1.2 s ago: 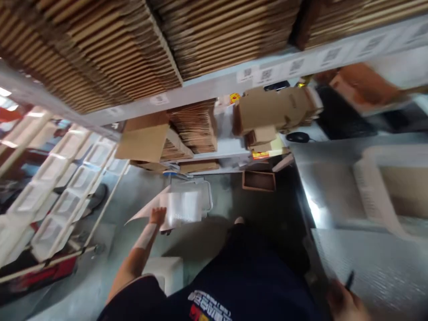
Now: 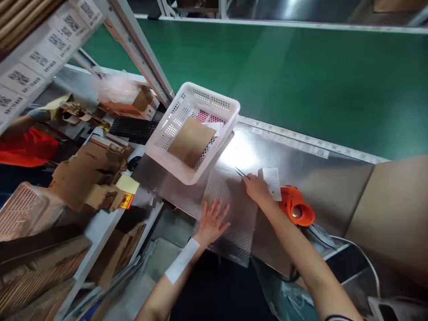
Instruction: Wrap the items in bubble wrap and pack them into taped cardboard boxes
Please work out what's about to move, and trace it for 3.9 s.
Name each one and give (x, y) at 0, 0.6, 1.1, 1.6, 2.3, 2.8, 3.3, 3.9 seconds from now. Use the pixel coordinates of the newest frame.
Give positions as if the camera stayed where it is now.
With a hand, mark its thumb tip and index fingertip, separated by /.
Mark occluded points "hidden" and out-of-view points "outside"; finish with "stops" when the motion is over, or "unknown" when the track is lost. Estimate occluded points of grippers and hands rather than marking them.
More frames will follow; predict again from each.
bubble wrap sheet: (231, 210) (241, 223) (246, 230) (251, 231) (239, 226) (209, 219) (205, 213) (202, 208)
black utility knife: (241, 173) (294, 172) (242, 165) (225, 169) (259, 181) (237, 186) (237, 183) (237, 182)
small white product box: (271, 183) (272, 177) (234, 180) (220, 177) (223, 176) (229, 179) (223, 176) (224, 176)
left hand: (227, 223)/(227, 205) (239, 224)/(240, 206) (239, 223)/(240, 205) (239, 224)/(240, 207) (234, 222)/(237, 207) (225, 182)/(245, 179) stops
right hand: (249, 182)/(244, 181) (262, 178)/(283, 176) (239, 186)/(238, 171) (224, 180)/(221, 168) (241, 192)/(248, 179) (234, 196)/(237, 187) (232, 197)/(237, 184) (231, 193)/(238, 183)

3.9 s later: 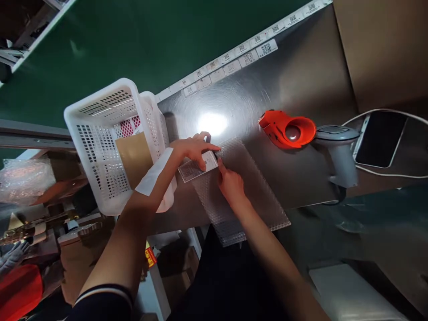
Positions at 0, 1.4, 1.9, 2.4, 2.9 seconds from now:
bubble wrap sheet: (221, 198) (220, 198) (222, 197) (226, 189) (223, 185)
narrow bubble wrap offcut: hidden (257, 186) (257, 186) (253, 171) (248, 169)
black utility knife: (217, 159) (229, 177) (251, 217) (247, 205) hidden
left hand: (203, 170)/(218, 149) (204, 170)/(216, 150) (211, 168)/(219, 149) (244, 183)/(241, 161) (241, 176)/(237, 155)
right hand: (220, 174)/(219, 158) (236, 204)/(233, 184) (258, 240)/(254, 221) (253, 226)/(248, 209) (281, 261)/(276, 241)

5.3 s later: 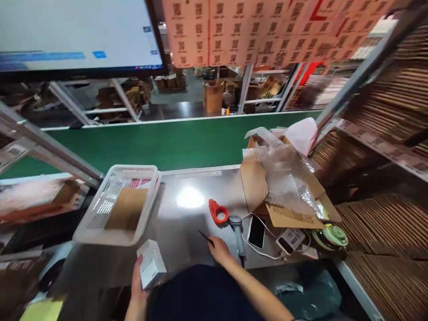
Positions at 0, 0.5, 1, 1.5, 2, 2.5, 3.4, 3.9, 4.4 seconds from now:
bubble wrap sheet: hidden (167, 238) (167, 238) (148, 248) (166, 255) (173, 260) (169, 259) (165, 245) (164, 248)
black utility knife: (207, 238) hidden hidden hidden (210, 229) stops
small white product box: (151, 263) (124, 312) outside (98, 297) (166, 204) (164, 205) (164, 226) (175, 220) (167, 223)
right hand: (209, 240)/(205, 240) (172, 216)/(172, 215) (164, 205)/(167, 203) (160, 249)/(159, 252) (183, 314)/(177, 316) outside/(195, 320) (168, 230)/(166, 220) (173, 209)/(172, 209) (173, 223)/(169, 221)

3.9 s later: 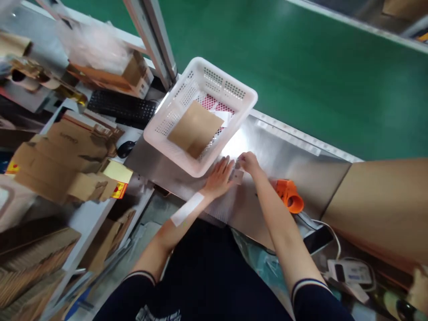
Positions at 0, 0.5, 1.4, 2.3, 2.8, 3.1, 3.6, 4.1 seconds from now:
bubble wrap sheet: (222, 194) (222, 198) (213, 198) (203, 199) (189, 201) (195, 199) stops
small white product box: (235, 174) (232, 177) (218, 184) (219, 186) (245, 170) (233, 178) (235, 172) (232, 173)
left hand: (231, 181)/(233, 161) (225, 181)/(230, 170) (219, 203)/(219, 194) (219, 192)/(220, 192) (213, 212)/(217, 198) stops
right hand: (239, 163)/(238, 163) (238, 181)/(234, 175) (228, 194)/(226, 179) (223, 197)/(225, 190) (242, 177)/(244, 169) (221, 193)/(226, 183) (228, 176)/(243, 163) (223, 177)/(238, 168)

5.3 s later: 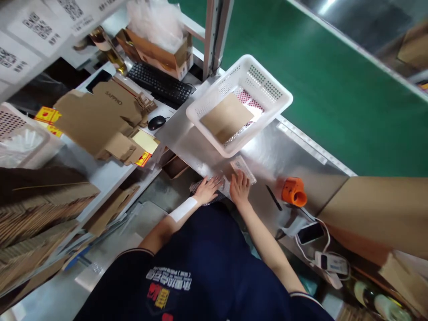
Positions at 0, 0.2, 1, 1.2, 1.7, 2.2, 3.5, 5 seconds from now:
bubble wrap sheet: (221, 178) (222, 179) (215, 189) (220, 187) (217, 190) (229, 179) (243, 183) (244, 181)
small white product box: (243, 169) (245, 167) (230, 174) (238, 169) (229, 177) (229, 179) (243, 183) (244, 181)
orange tape dispenser: (294, 192) (294, 192) (294, 192) (294, 192) (294, 192) (294, 192) (292, 189) (260, 214)
left hand: (217, 195)/(223, 182) (217, 194)/(223, 182) (204, 189)/(200, 190) (207, 189)/(202, 191) (207, 192)/(201, 193) (227, 174)/(225, 176) (228, 190)/(234, 181) (230, 189)/(245, 186)
right hand: (233, 182)/(232, 175) (239, 173)/(248, 163) (234, 181)/(234, 175) (239, 176)/(238, 171) (229, 186)/(230, 180) (226, 185)/(229, 183) (279, 193)/(274, 193) (245, 211)/(250, 216)

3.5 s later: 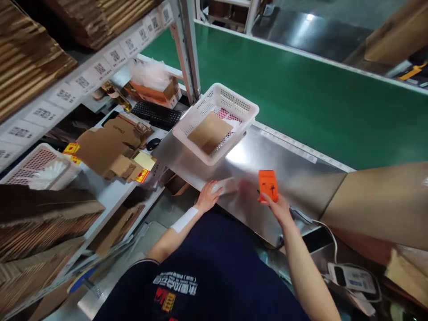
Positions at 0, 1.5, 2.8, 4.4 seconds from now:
bubble wrap sheet: (225, 186) (227, 186) (252, 166) (252, 166)
small white product box: (225, 186) (227, 186) (252, 166) (252, 166)
orange tape dispenser: (268, 186) (234, 212) (315, 189) (315, 189)
small brown cardboard box: (210, 132) (210, 132) (210, 132) (220, 147)
left hand: (217, 196)/(221, 188) (218, 195)/(232, 192) (247, 144)/(243, 133) (220, 151)/(214, 147)
right hand: (259, 192)/(257, 194) (231, 214)/(237, 219) (290, 202)/(297, 197) (366, 224)/(370, 198)

